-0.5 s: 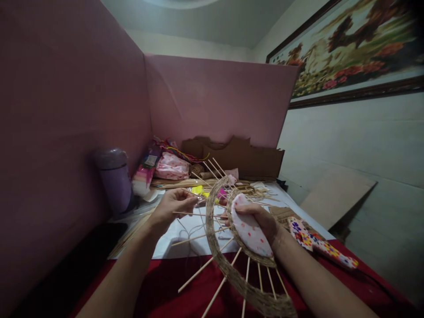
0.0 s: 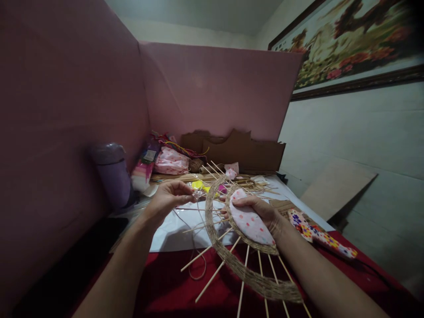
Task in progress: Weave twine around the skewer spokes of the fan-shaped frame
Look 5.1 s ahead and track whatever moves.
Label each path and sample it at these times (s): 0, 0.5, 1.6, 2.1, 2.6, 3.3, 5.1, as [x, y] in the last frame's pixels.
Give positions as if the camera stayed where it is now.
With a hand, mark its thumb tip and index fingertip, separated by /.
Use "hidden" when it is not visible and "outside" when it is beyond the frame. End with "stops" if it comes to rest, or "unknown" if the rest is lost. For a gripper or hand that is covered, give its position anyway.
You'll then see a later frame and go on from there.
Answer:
fan-shaped skewer frame with dotted fabric center: [244, 235] [246, 237] [245, 237] [245, 237] [243, 239] [242, 245] [240, 253]
jute twine strand: [198, 208] [197, 209] [193, 223] [191, 227] [194, 221] [195, 211] [187, 212]
left hand: [196, 198]/[192, 195] [192, 194]/[191, 194] [208, 195]/[197, 204] [207, 193]/[196, 203] [187, 187]/[187, 190] [197, 193]/[193, 196] [185, 189]/[179, 191]
right hand: [234, 205]/[221, 201] [236, 209]/[220, 203] [238, 211]/[221, 204] [240, 213]/[221, 206] [235, 216]/[217, 211] [231, 221]/[215, 216] [234, 234]/[211, 225]

